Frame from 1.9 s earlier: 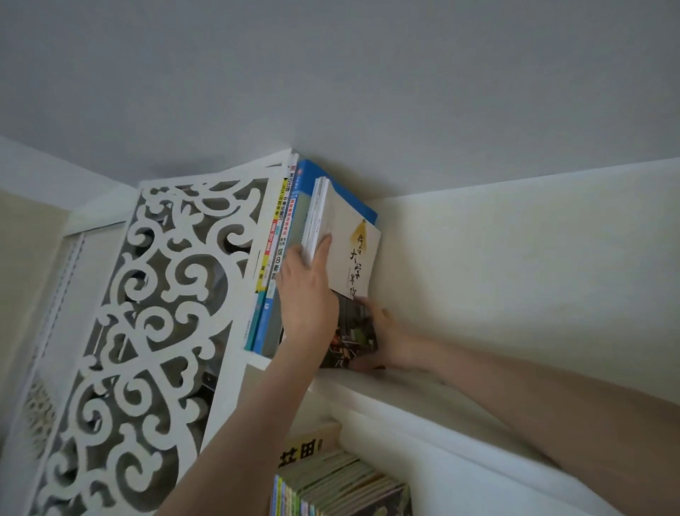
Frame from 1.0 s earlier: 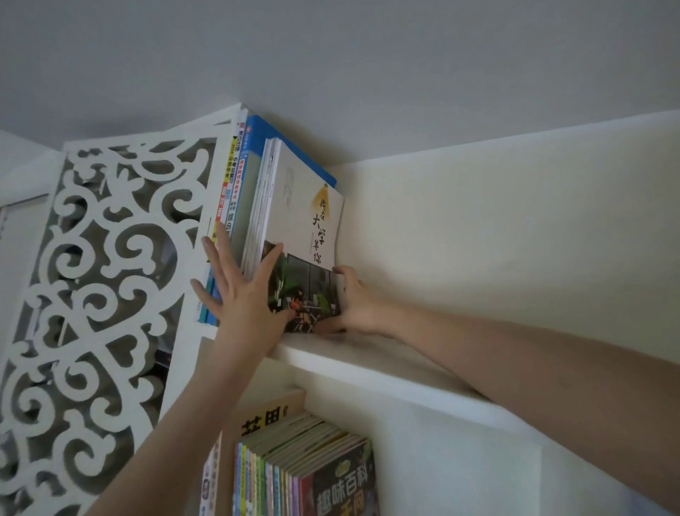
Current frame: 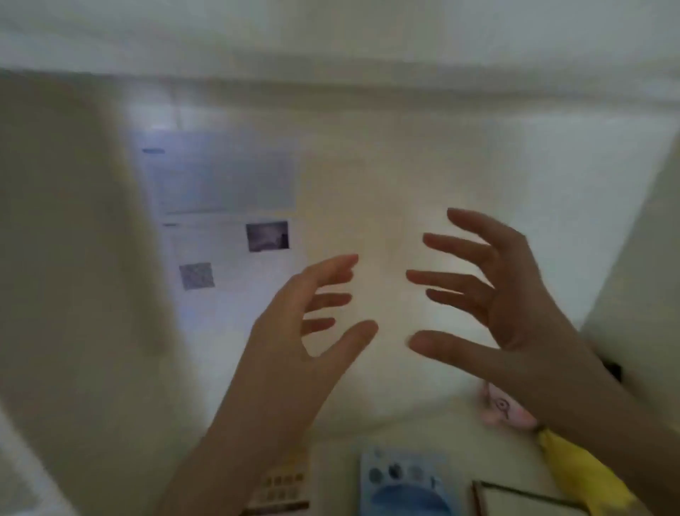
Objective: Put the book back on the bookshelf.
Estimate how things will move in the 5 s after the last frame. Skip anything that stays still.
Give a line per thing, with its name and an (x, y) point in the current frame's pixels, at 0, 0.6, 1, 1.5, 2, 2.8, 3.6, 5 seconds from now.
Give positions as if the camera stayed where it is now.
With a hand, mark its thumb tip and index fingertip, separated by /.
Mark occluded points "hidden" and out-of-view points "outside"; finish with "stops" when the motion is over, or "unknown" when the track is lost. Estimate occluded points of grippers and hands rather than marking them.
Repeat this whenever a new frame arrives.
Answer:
book stack with blue umbrella cover: (409, 487) (409, 487) (416, 511) (427, 502) (437, 469) (439, 449) (416, 313) outside
left hand: (377, 317)/(366, 253) outside/(374, 484) outside/(366, 515) outside/(379, 502) (398, 512)/(384, 474) (388, 464)/(351, 401) (332, 312)/(288, 177) unknown
right hand: (400, 341)/(435, 205) outside/(467, 504) outside outside (440, 515)/(456, 492) (457, 495)/(494, 427) (464, 316)/(556, 172) outside

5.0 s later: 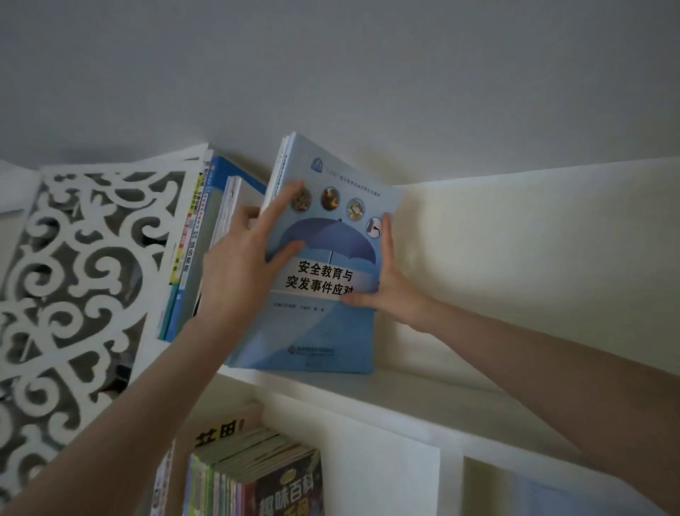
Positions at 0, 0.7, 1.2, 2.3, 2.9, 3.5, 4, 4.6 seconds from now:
book stack with blue umbrella cover: (319, 261) (274, 273) (275, 270) hidden hidden hidden hidden hidden
left hand: (301, 238)/(293, 180) (269, 260)/(251, 210) (271, 316)/(226, 245) outside unknown
right hand: (335, 297)/(382, 213) (306, 355)/(311, 288) (296, 351)/(307, 295) outside unknown

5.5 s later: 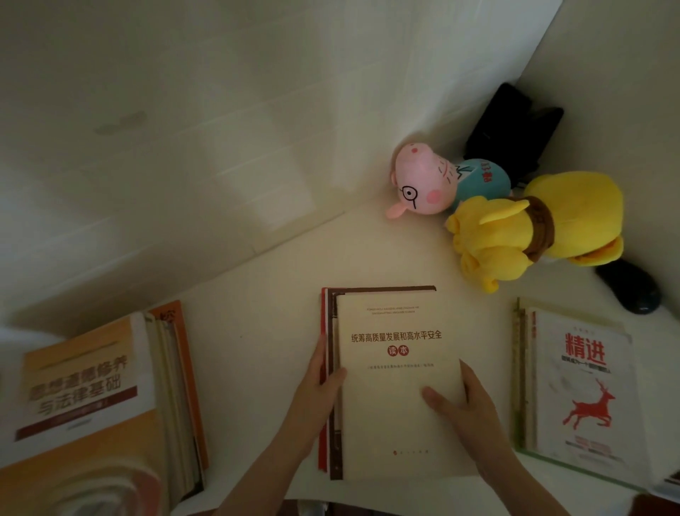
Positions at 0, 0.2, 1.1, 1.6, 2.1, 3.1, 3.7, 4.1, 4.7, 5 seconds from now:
book stack with cream cover: (397, 383) (400, 384) (394, 383) (395, 384) (386, 381) (398, 388) (406, 345) (407, 334) (397, 330) (400, 325)
left hand: (348, 362)/(327, 325) (337, 378)/(324, 346) (364, 376)/(328, 345) (328, 365)/(303, 358) (329, 372)/(340, 400) (378, 363)/(336, 341) (363, 385)/(321, 306) (368, 390)/(331, 317) (352, 390)/(334, 336) (368, 378)/(324, 318)
right hand: (423, 391)/(438, 360) (429, 383)/(443, 357) (414, 384)/(446, 346) (440, 360)/(446, 358) (421, 402)/(436, 400) (423, 395)/(441, 334) (418, 391)/(436, 349) (413, 389)/(426, 338) (416, 384)/(427, 340) (424, 383)/(440, 336)

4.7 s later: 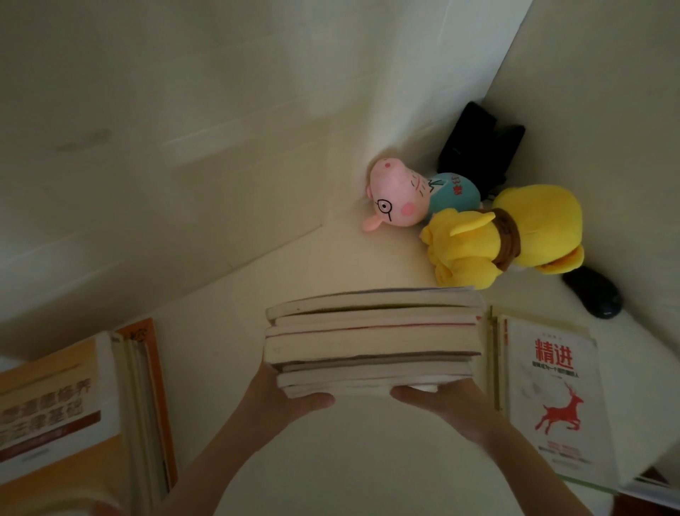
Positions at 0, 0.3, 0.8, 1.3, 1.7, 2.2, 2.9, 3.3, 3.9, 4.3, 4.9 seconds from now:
book stack with cream cover: (372, 343) (374, 337) (373, 327) hidden hidden hidden hidden hidden hidden hidden hidden
left hand: (328, 405)/(309, 351) (342, 392)/(298, 333) (319, 317)/(288, 260) unknown
right hand: (390, 396)/(402, 351) (399, 395)/(416, 347) (434, 338)/(524, 237) unknown

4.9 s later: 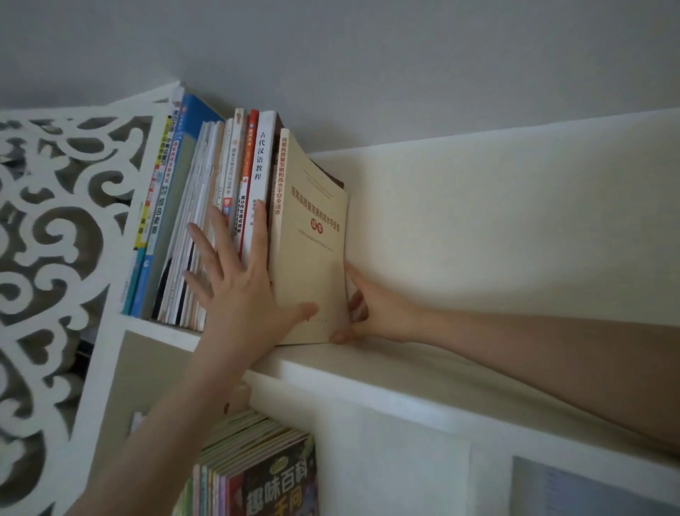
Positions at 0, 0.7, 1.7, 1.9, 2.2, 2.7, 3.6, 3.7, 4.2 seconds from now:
book stack with cream cover: (301, 236) (508, 357) hidden hidden hidden hidden hidden hidden hidden
left hand: (319, 298)/(252, 197) outside unknown
right hand: (330, 338)/(335, 258) outside unknown

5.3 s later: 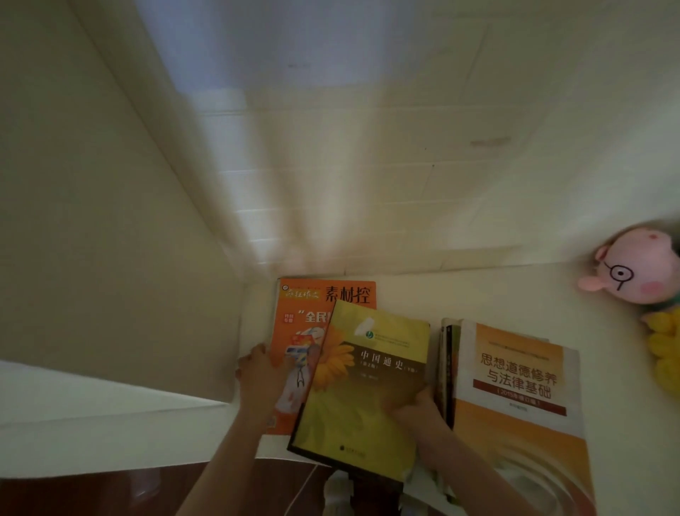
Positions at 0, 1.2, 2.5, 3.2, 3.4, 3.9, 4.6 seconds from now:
green book with sunflower cover: (363, 392) (356, 442) stops
magazine stack with orange doctor cover: (306, 340) (329, 341) (375, 317) (358, 337) (354, 330) (361, 300) (417, 277)
left hand: (295, 355)/(274, 358) (321, 350)/(280, 331) (327, 337)/(308, 299) (328, 351)/(298, 317) (315, 341)/(260, 287) (299, 308)/(311, 263) unknown
right hand: (381, 396)/(416, 376) (364, 324)/(375, 302) (438, 304)/(433, 278) (391, 353)/(410, 320) (394, 338)/(417, 297) (424, 298)/(427, 256) unknown

